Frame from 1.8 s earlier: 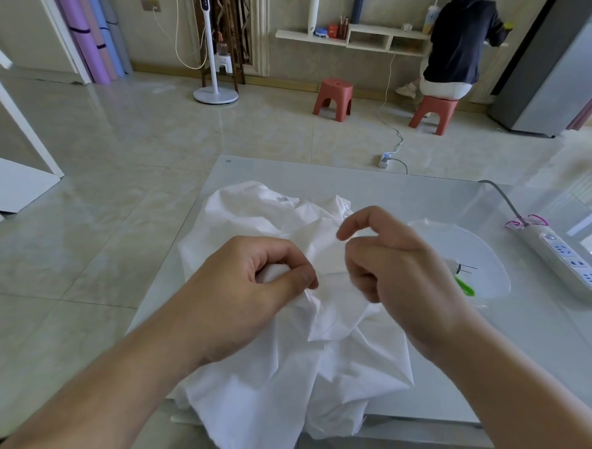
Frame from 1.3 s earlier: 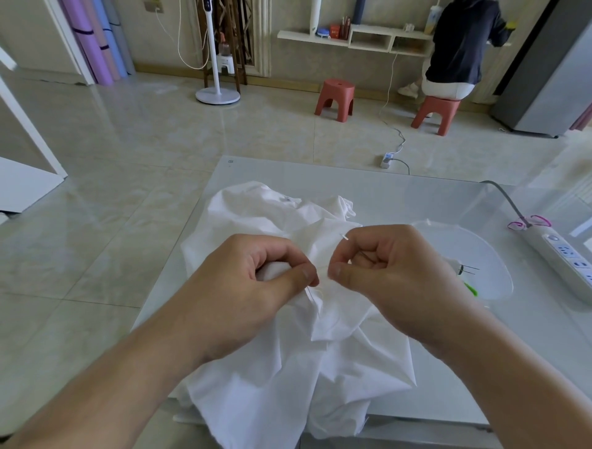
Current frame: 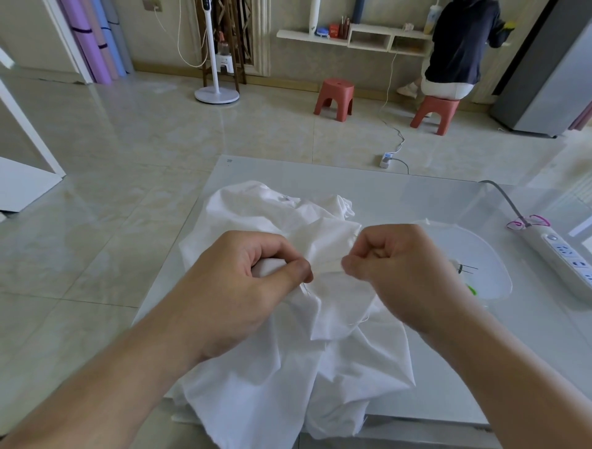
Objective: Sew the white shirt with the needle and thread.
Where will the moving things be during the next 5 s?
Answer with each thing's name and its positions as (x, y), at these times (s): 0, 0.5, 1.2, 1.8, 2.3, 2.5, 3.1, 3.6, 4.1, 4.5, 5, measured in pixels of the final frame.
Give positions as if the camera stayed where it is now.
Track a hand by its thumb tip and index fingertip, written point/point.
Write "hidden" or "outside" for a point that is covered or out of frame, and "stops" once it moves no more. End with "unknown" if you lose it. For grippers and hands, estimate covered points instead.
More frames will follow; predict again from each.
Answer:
sewing needle with white thread: (363, 236) (341, 243) (348, 241) (353, 235) (338, 239) (339, 237) (338, 238) (332, 243) (328, 262) stops
left hand: (306, 264)/(313, 281) (308, 263)/(312, 281) (305, 262)/(312, 279) (300, 266)/(309, 246) (310, 279)/(317, 260) (310, 270)/(307, 281) (308, 264)/(318, 270) (304, 263)/(317, 270) (299, 259)/(320, 264) (298, 265)/(326, 267) (303, 265)/(318, 269)
right hand: (348, 263)/(361, 277) (327, 271)/(338, 286) (333, 269)/(347, 285) (348, 263)/(335, 251) (329, 258)/(337, 281) (330, 255)/(338, 277) (327, 259)/(337, 275) (340, 247)/(353, 269) (330, 263)/(346, 283) (330, 266)/(346, 283) (336, 262)/(346, 277)

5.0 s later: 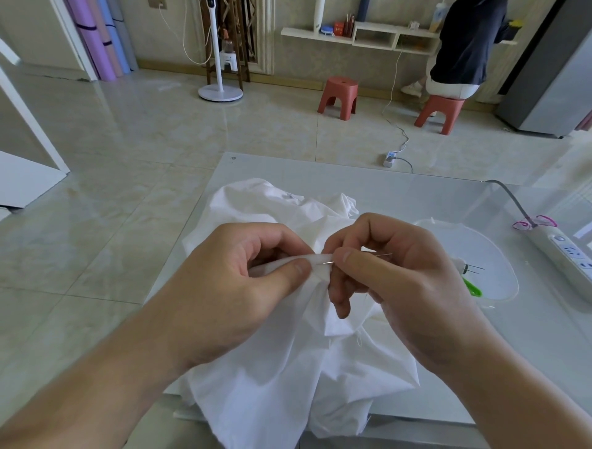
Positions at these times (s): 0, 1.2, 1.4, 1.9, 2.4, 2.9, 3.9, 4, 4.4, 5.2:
sewing needle with white thread: (333, 262) (335, 260) (335, 260) (332, 262) (330, 264) (328, 264) (327, 262) (327, 262) (315, 252) (305, 248)
left hand: (309, 262)/(324, 266) (307, 262)/(320, 266) (306, 263)/(321, 267) (307, 261)/(321, 266) (307, 262)/(317, 267) (306, 261)/(312, 268) (313, 262)/(316, 266) (314, 261)/(318, 266) (312, 255)/(315, 259) (313, 255)/(319, 258)
right hand: (341, 260)/(352, 274) (346, 260)/(355, 273) (346, 260)/(352, 275) (345, 262)/(349, 277) (340, 258)/(351, 274) (340, 262)/(352, 275) (322, 276)/(339, 276) (328, 272)/(340, 277) (330, 260)/(331, 270) (322, 270)/(332, 255)

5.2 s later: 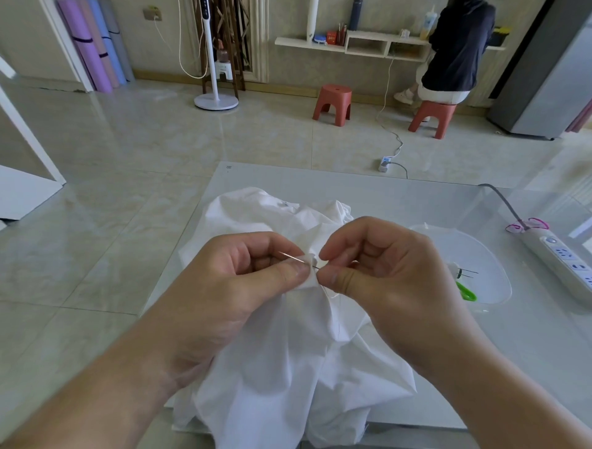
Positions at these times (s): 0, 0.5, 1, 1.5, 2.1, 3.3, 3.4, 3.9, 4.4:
sewing needle with white thread: (298, 259) (301, 272) (352, 241) (355, 226) (396, 211) (337, 249) (364, 234) (354, 239) (353, 254)
left hand: (306, 267)/(312, 268) (314, 279)/(313, 286) (300, 279)/(293, 290) (320, 280)/(335, 279) (308, 277)/(315, 290) (305, 272)/(310, 285) stops
right hand: (316, 280)/(325, 266) (308, 281)/(304, 276) (358, 241)/(360, 246) (360, 237)/(361, 246) (397, 225)/(388, 228) (324, 275)/(337, 292) (352, 262)/(361, 277) (341, 269)/(356, 285) (326, 274)/(340, 288)

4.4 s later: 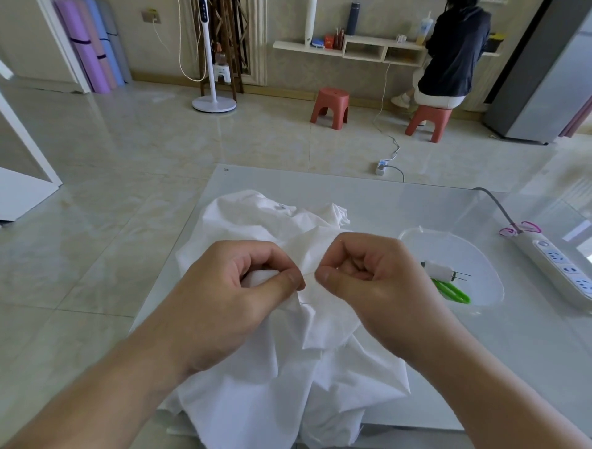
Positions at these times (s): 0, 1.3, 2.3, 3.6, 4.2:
sewing needle with white thread: (348, 257) (357, 242) (344, 263) (351, 238) (349, 229)
left hand: (298, 271)/(303, 285) (290, 272)/(298, 247) (301, 277)/(307, 265) stops
right hand: (322, 276)/(335, 290) (350, 272)/(350, 283) (319, 276)/(325, 285) (352, 245)/(337, 261) (355, 242)/(360, 258)

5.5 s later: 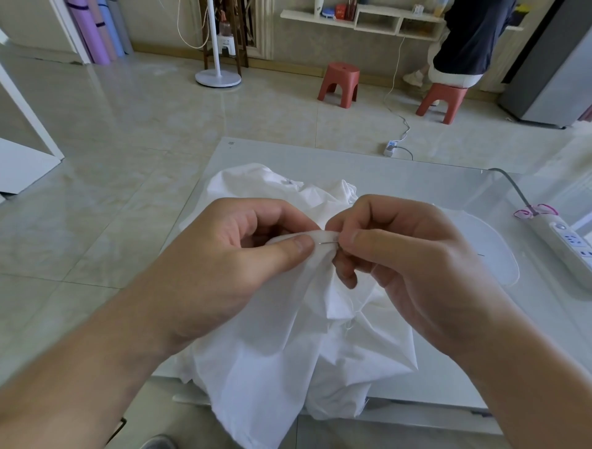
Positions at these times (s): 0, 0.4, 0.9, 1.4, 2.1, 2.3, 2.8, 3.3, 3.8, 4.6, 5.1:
sewing needle with white thread: (332, 243) (340, 238) (341, 235) (338, 238) (334, 239) (332, 238) (333, 240) (325, 243) (318, 237) (302, 229) (299, 214)
left hand: (312, 246)/(325, 246) (308, 242)/(320, 243) (309, 239)/(317, 241) (309, 240)/(317, 242) (309, 239)/(317, 243) (308, 237)/(314, 243) (309, 238)/(314, 245) (317, 241)/(322, 247) (313, 236)/(316, 238) (323, 237)/(314, 241) (309, 234)/(312, 246)
right hand: (346, 245)/(350, 257) (352, 241)/(355, 252) (354, 240)/(355, 252) (352, 247)/(354, 254) (345, 246)/(354, 254) (343, 245)/(350, 253) (339, 250)/(347, 253) (330, 256)/(340, 260) (344, 250)/(328, 238) (334, 246)/(328, 242) (325, 252)/(327, 229)

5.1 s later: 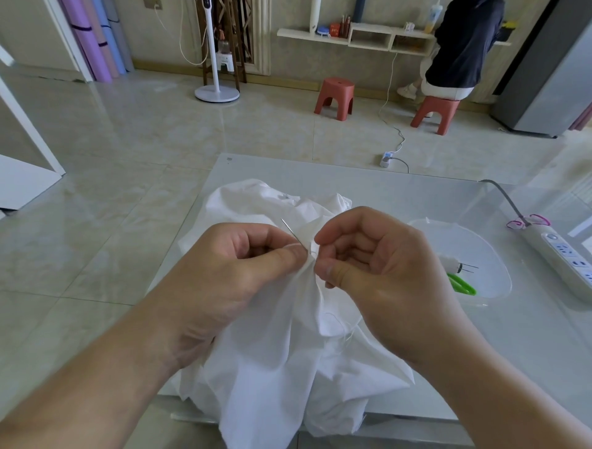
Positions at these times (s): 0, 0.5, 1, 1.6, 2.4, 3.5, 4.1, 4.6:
sewing needle with white thread: (293, 233) (301, 249) (377, 202) (351, 226) (355, 228) (367, 230) (362, 233) (351, 240)
left hand: (303, 254)/(306, 264) (315, 259)/(312, 266) (304, 264)/(297, 279) (309, 255)/(324, 241) (309, 260)/(315, 277) (307, 259)/(310, 276) stops
right hand: (320, 269)/(320, 248) (302, 263)/(296, 251) (373, 208)/(374, 214) (358, 234)/(352, 248) (355, 245)/(344, 241) (354, 251)/(362, 265) (350, 254)/(357, 270) (332, 261)/(346, 277)

